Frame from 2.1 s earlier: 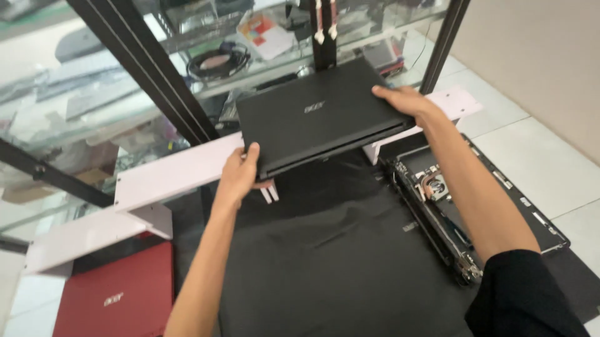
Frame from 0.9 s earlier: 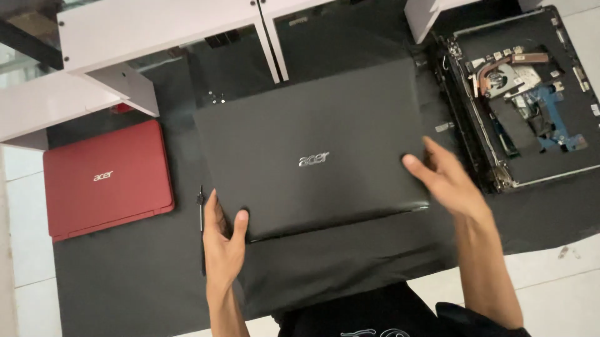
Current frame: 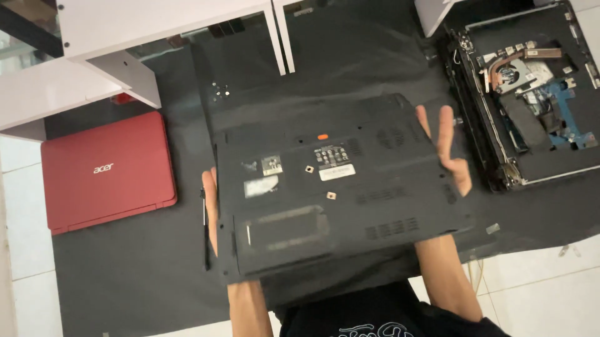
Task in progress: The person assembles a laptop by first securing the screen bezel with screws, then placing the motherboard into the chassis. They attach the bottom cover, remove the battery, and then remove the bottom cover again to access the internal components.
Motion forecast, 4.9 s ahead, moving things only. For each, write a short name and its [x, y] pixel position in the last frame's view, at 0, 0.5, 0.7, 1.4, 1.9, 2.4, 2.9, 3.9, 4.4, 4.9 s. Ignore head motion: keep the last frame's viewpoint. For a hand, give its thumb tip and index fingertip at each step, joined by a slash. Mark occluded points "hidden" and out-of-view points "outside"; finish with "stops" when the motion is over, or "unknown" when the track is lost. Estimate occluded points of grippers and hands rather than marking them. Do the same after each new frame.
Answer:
black Acer laptop: [333, 185] [327, 174] [326, 175] [314, 169] stops
laptop battery with blue label: [314, 116] [316, 119] [314, 121] [303, 120] [303, 121] [303, 122] [301, 121] stops
laptop bottom cover panel: [342, 220] [333, 206] [331, 207] [324, 206] stops
left hand: [229, 208]/[210, 183] [236, 226]/[229, 193] [241, 225]/[233, 198] [250, 218]/[228, 204] [252, 200]/[230, 205] [263, 189]/[233, 173] [298, 166]/[288, 141] [298, 170]/[286, 138] [285, 139]/[291, 106] [276, 130]/[290, 104]
right hand: [450, 162]/[441, 105] [410, 161]/[399, 131] [400, 154]/[398, 129] [372, 138]/[387, 126] [365, 139]/[395, 125] [356, 151]/[384, 111] [314, 168]/[310, 141] [315, 158]/[310, 141] stops

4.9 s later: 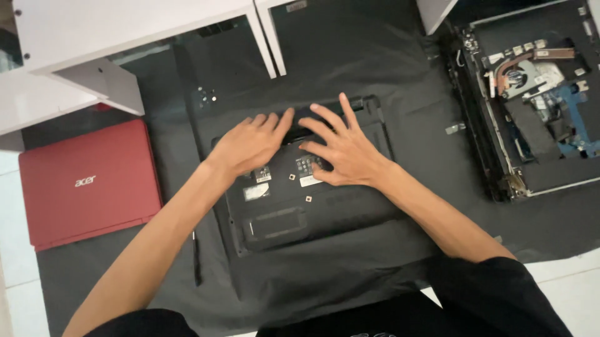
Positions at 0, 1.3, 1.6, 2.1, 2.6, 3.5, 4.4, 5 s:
laptop battery with blue label: [298, 122] [304, 110] [310, 107] [358, 63] [375, 51] [364, 51] [323, 73] [323, 73]
left hand: [272, 136]/[286, 108] [257, 128]/[248, 115] [248, 132]/[243, 117] [301, 93]/[296, 76] [311, 79]/[307, 69] [302, 80]/[306, 66] [227, 184]/[214, 164] [227, 182]/[219, 160]
right hand: [315, 168]/[306, 149] [356, 97]/[359, 84] [377, 90]/[373, 85] [419, 46]/[416, 42] [413, 59]/[432, 36] [401, 72]/[419, 42] [384, 123]/[386, 95] [382, 129]/[382, 97]

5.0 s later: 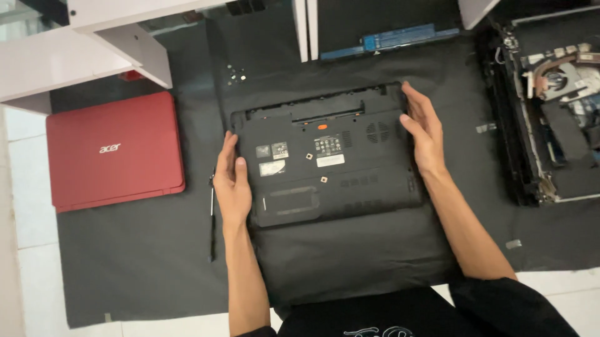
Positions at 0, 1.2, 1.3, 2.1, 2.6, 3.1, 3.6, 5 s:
black-handled screwdriver: [213, 215] [200, 206] [193, 204] [204, 199] [207, 205] stops
left hand: [241, 158]/[235, 136] [198, 214]/[193, 214] [192, 211]/[189, 211] [207, 211]/[200, 209] [278, 205]/[256, 180] [300, 210]/[278, 176] [289, 205]/[260, 171] [272, 202]/[248, 175]
right hand: [403, 118]/[406, 86] [363, 169]/[360, 137] [372, 167]/[367, 138] [404, 133]/[396, 118] [351, 190]/[345, 160] [332, 215]/[329, 162] [321, 217]/[317, 148] [323, 215]/[305, 141]

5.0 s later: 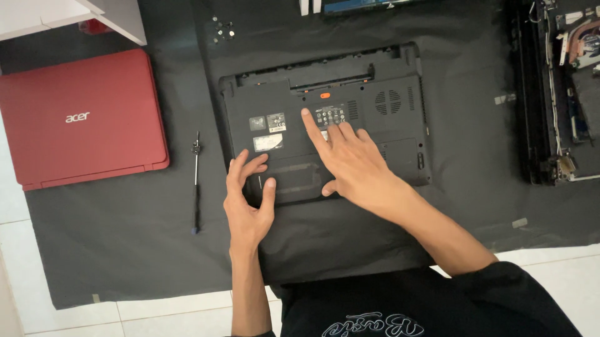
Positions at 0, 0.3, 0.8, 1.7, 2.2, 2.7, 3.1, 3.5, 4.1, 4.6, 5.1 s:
laptop bottom cover panel: [328, 174] [327, 174] [328, 175] [345, 203] [354, 167] [353, 159] [434, 52] outside outside outside outside
left hand: [271, 180]/[244, 150] [270, 180]/[243, 151] [287, 186]/[263, 153] [276, 220]/[280, 210] [272, 196]/[278, 184] [258, 174]/[241, 147] [315, 67]/[301, 48] [331, 26]/[318, 8] [330, 21]/[321, 4] [267, 101]/[260, 80] [225, 127]/[219, 102]
right hand: [326, 194]/[308, 112] [324, 194]/[306, 112] [325, 195]/[305, 116] [433, 210]/[429, 198] [446, 145]/[436, 123] [421, 146]/[425, 104] [501, 56]/[527, 27] [491, 5]/outside [463, 13]/outside [410, 81]/[421, 46] [405, 96]/[418, 52]

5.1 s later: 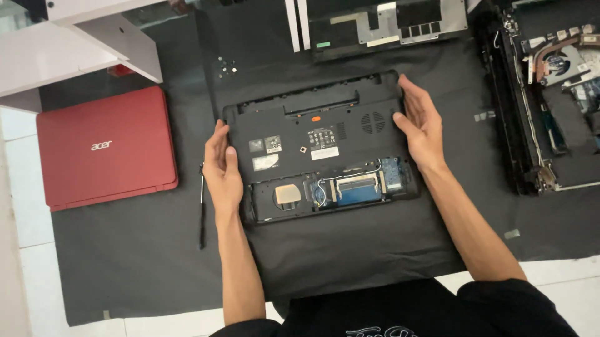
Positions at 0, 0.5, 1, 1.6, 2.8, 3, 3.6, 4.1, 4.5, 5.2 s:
left hand: [231, 149]/[226, 127] [265, 136]/[263, 114] [272, 129]/[268, 107] [302, 159]/[300, 156] [322, 198]/[315, 190] [321, 200]/[316, 189] [325, 194]/[317, 193] [323, 194]/[318, 193] [309, 185]/[305, 183] [316, 165]/[316, 163]
right hand: [394, 119]/[403, 81] [337, 140]/[324, 106] [333, 131]/[300, 97] [343, 185]/[331, 168] stops

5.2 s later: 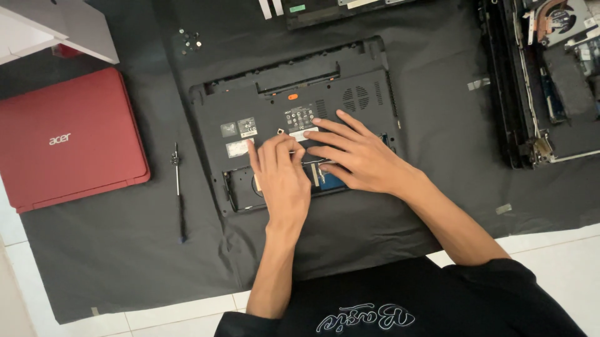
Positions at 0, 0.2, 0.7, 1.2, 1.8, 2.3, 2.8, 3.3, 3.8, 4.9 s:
thin white cable: [317, 161] [318, 161] [322, 160] [353, 159] [349, 158] [355, 164] [356, 194] [331, 194] [318, 182] [318, 182]
left hand: [297, 151]/[297, 148] [299, 155]/[296, 150] [307, 152]/[304, 150] [342, 163]/[341, 162] [328, 153]/[325, 155] [353, 160]/[350, 160] [326, 209]/[333, 195] [298, 179]/[292, 174] [298, 175]/[294, 174] [233, 173]/[211, 155]
right hand: [325, 170]/[310, 151] [325, 169]/[314, 151] [327, 170]/[314, 148] [346, 166]/[336, 137] [344, 167]/[339, 140] [366, 155]/[367, 141] [371, 164]/[371, 159] [363, 202]/[358, 194] [329, 184]/[323, 172] [370, 110]/[379, 74]

